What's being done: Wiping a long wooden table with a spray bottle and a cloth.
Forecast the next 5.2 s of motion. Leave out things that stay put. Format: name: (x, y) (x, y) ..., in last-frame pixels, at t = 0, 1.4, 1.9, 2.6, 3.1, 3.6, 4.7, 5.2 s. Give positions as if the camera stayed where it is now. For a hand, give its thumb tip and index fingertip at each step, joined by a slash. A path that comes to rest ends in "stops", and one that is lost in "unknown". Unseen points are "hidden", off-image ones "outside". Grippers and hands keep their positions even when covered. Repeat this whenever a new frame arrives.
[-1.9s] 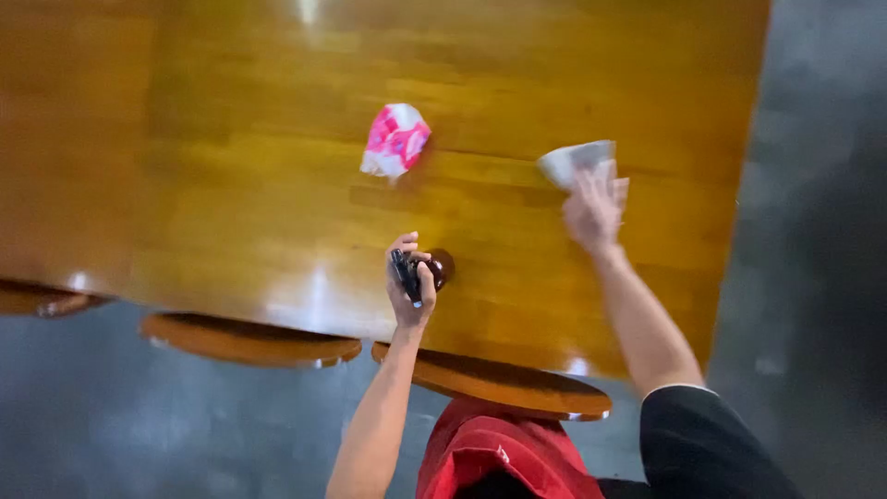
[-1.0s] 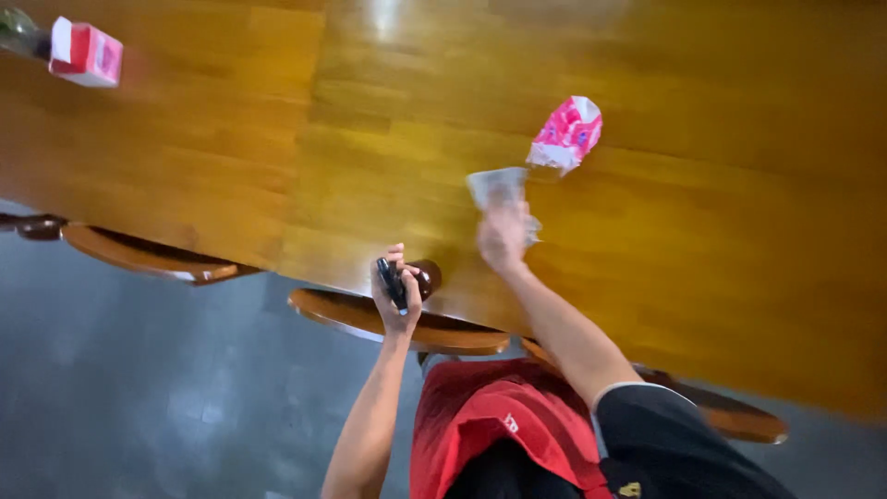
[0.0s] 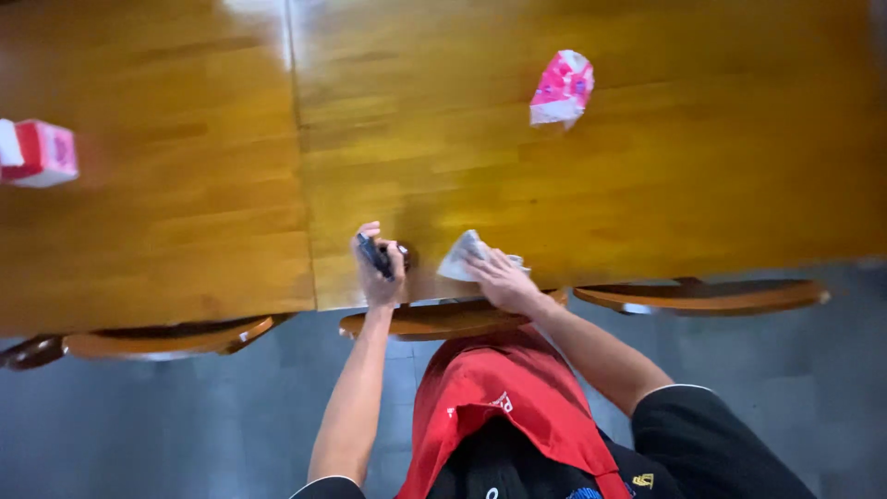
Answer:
brown spray bottle with black trigger: (389, 256) (245, 300) (224, 263) (253, 233) (276, 190) (281, 184) (268, 165) (203, 304)
light grey cleaning cloth: (473, 261) (323, 245) (341, 275) (312, 176) (479, 157) (318, 121) (329, 147) (329, 137)
left hand: (391, 246)/(373, 233) (234, 295)/(212, 287) (224, 255)/(204, 244) (251, 223)/(235, 214) (273, 178)/(258, 164) (282, 172)/(271, 163) (262, 154)/(246, 141) (182, 274)/(183, 262)
right hand: (486, 284)/(464, 260) (330, 259)/(320, 249) (354, 294)/(330, 283) (325, 197)/(302, 178) (474, 181)/(476, 148) (326, 146)/(313, 120) (343, 173)/(320, 150) (324, 164)/(320, 134)

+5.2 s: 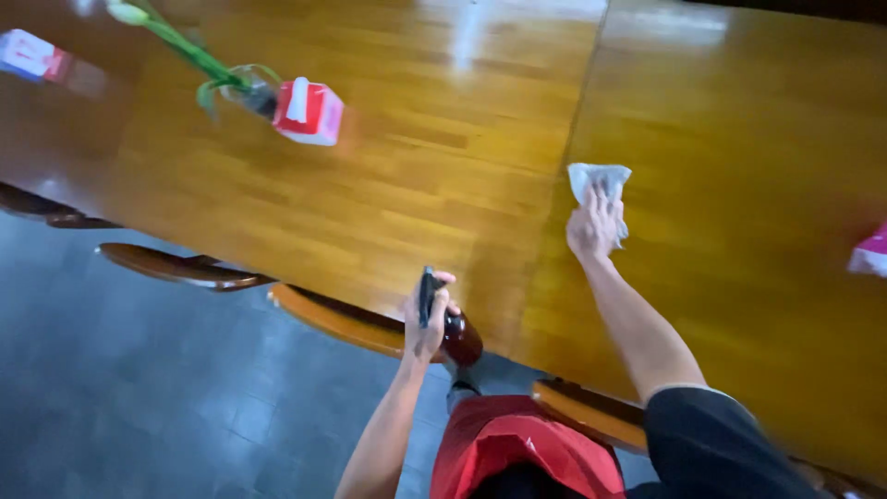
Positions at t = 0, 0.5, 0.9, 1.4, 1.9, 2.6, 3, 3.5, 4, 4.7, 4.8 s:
brown spray bottle with black trigger: (452, 327) (347, 366) (327, 378) (280, 353) (306, 242) (355, 209) (364, 204) (364, 207) (361, 223) (255, 224) (254, 228)
light grey cleaning cloth: (599, 190) (489, 305) (506, 282) (482, 204) (467, 249) (464, 239) (487, 127) (483, 230) (524, 196) (426, 167) (365, 189)
left hand: (442, 289)/(445, 278) (365, 305)/(375, 305) (354, 320)/(355, 331) (281, 324)/(284, 317) (301, 230)/(291, 215) (353, 201)/(346, 185) (362, 194)/(352, 176) (365, 197)/(352, 178) (365, 214)/(352, 194) (259, 216)/(248, 203) (259, 218)/(248, 203)
right hand: (578, 213)/(591, 183) (502, 327)/(483, 303) (506, 308)/(499, 280) (475, 223)/(481, 200) (473, 268)/(460, 241) (478, 262)/(461, 241) (477, 150)/(481, 128) (502, 248)/(477, 222) (520, 223)/(519, 191) (379, 221)/(376, 195) (350, 222)/(343, 198)

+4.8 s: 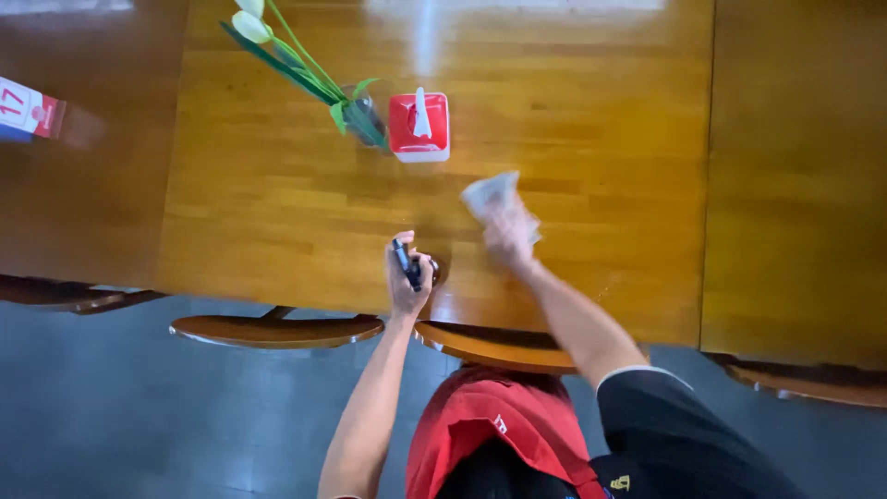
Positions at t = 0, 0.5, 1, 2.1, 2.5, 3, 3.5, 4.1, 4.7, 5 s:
brown spray bottle with black trigger: (419, 268) (419, 274) (388, 292) (511, 291) (513, 293) (444, 315) (367, 313) (316, 289) (357, 245) (382, 231)
light grey cleaning cloth: (498, 202) (556, 163) (471, 256) (612, 273) (608, 311) (518, 297) (536, 223) (408, 190) (543, 161) (488, 124)
left hand: (421, 255)/(409, 240) (434, 263)/(420, 246) (403, 279)/(391, 268) (519, 281)/(511, 264) (517, 280)/(509, 264) (437, 308)/(419, 294) (361, 305)/(339, 294) (320, 277)/(303, 266) (365, 233)/(350, 222) (390, 220)/(376, 207)
right hand: (483, 242)/(473, 216) (545, 182)/(550, 154) (483, 266)/(467, 249) (596, 302)/(601, 272) (624, 331)/(608, 308) (522, 330)/(507, 299) (541, 251)/(534, 223) (401, 214)/(398, 187) (518, 176)/(523, 150) (484, 153)/(478, 123)

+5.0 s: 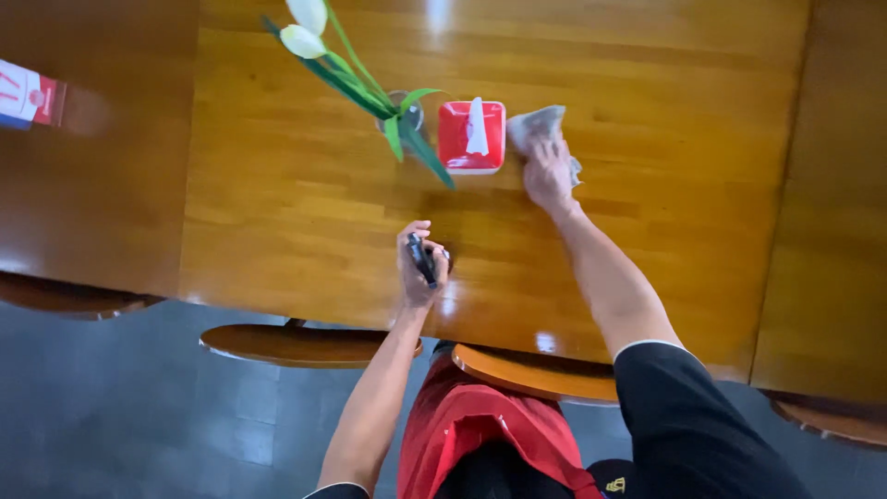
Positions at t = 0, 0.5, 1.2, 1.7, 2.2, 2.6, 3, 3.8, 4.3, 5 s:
brown spray bottle with black trigger: (430, 261) (389, 297) (207, 313) (165, 294) (155, 290) (147, 304) (137, 323) (105, 354) (188, 336) (306, 317)
light grey cleaning cloth: (541, 136) (476, 213) (387, 184) (338, 223) (250, 247) (267, 151) (248, 272) (305, 300) (278, 286) (552, 282)
left hand: (438, 248)/(424, 234) (390, 288)/(379, 277) (203, 305)/(188, 296) (165, 279)/(150, 270) (158, 281)/(143, 272) (151, 291)/(136, 279) (136, 318)/(122, 303) (98, 352)/(78, 337) (178, 334)/(160, 317) (300, 304)/(292, 286)
right hand: (532, 166)/(530, 135) (468, 239)/(468, 209) (369, 226)/(362, 199) (329, 232)/(319, 196) (270, 267)/(244, 249) (270, 178)/(257, 149) (269, 283)/(241, 277) (324, 322)/(296, 310) (290, 312)/(271, 287) (525, 289)/(540, 265)

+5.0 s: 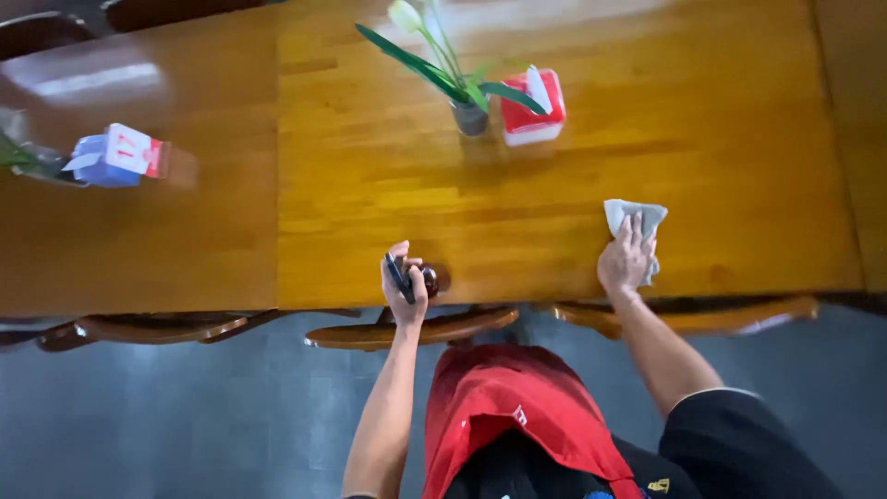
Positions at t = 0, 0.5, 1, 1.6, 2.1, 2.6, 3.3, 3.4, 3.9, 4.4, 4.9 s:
brown spray bottle with black trigger: (419, 280) (372, 261) (374, 244) (432, 239) (536, 226) (567, 212) (419, 247) (376, 250) (294, 281) (239, 323) (231, 344)
light grey cleaning cloth: (633, 227) (442, 237) (548, 193) (602, 230) (603, 235) (689, 210) (545, 212) (472, 219) (415, 158) (362, 232) (302, 277)
left hand: (412, 269)/(404, 251) (370, 249)/(362, 236) (378, 233)/(372, 220) (442, 227)/(437, 211) (542, 216)/(539, 198) (569, 201)/(569, 183) (425, 235)/(419, 222) (384, 240)/(376, 227) (305, 266)/(284, 255) (236, 308)/(228, 299) (218, 329)/(214, 320)
right hand: (607, 242)/(618, 214) (455, 258)/(438, 234) (544, 211)/(548, 189) (594, 255)/(593, 235) (613, 264)/(605, 242) (696, 240)/(695, 212) (528, 234)/(540, 206) (469, 248)/(471, 222) (407, 185)/(406, 155) (379, 241)/(354, 239) (317, 287)/(299, 277)

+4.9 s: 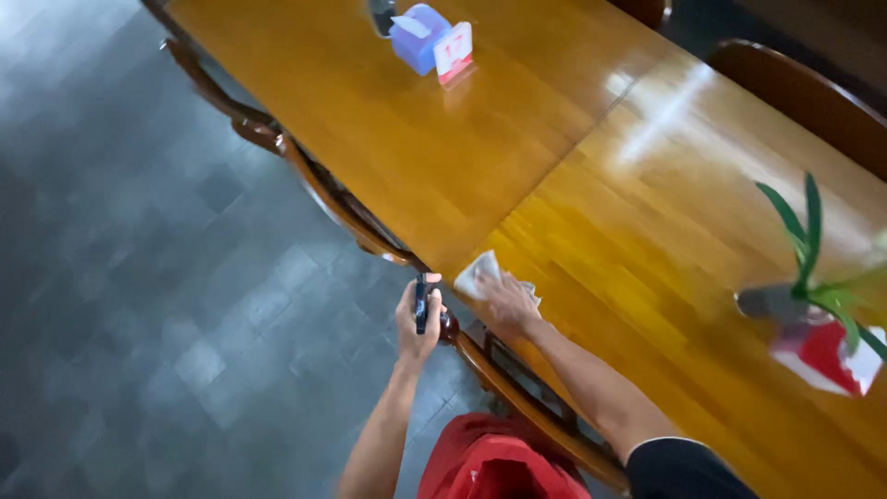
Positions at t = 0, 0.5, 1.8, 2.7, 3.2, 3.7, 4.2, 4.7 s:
brown spray bottle with black trigger: (434, 316) (441, 368) (360, 233) (507, 141) (538, 142) (542, 146) (539, 143) (456, 143)
light grey cleaning cloth: (486, 279) (587, 322) (555, 338) (553, 184) (653, 182) (729, 246) (658, 315) (492, 195)
left hand: (436, 294)/(437, 282) (453, 311)/(452, 311) (422, 214)/(406, 223) (516, 135)/(518, 118) (549, 143)/(553, 125) (551, 143)/(551, 135) (547, 140)/(550, 125) (463, 139)/(464, 124)
right hand: (491, 299)/(483, 276) (587, 347)/(580, 320) (551, 342)/(564, 329) (537, 206)/(550, 180) (631, 194)/(659, 187) (691, 249)/(722, 238) (626, 314)/(662, 304) (480, 215)/(496, 188)

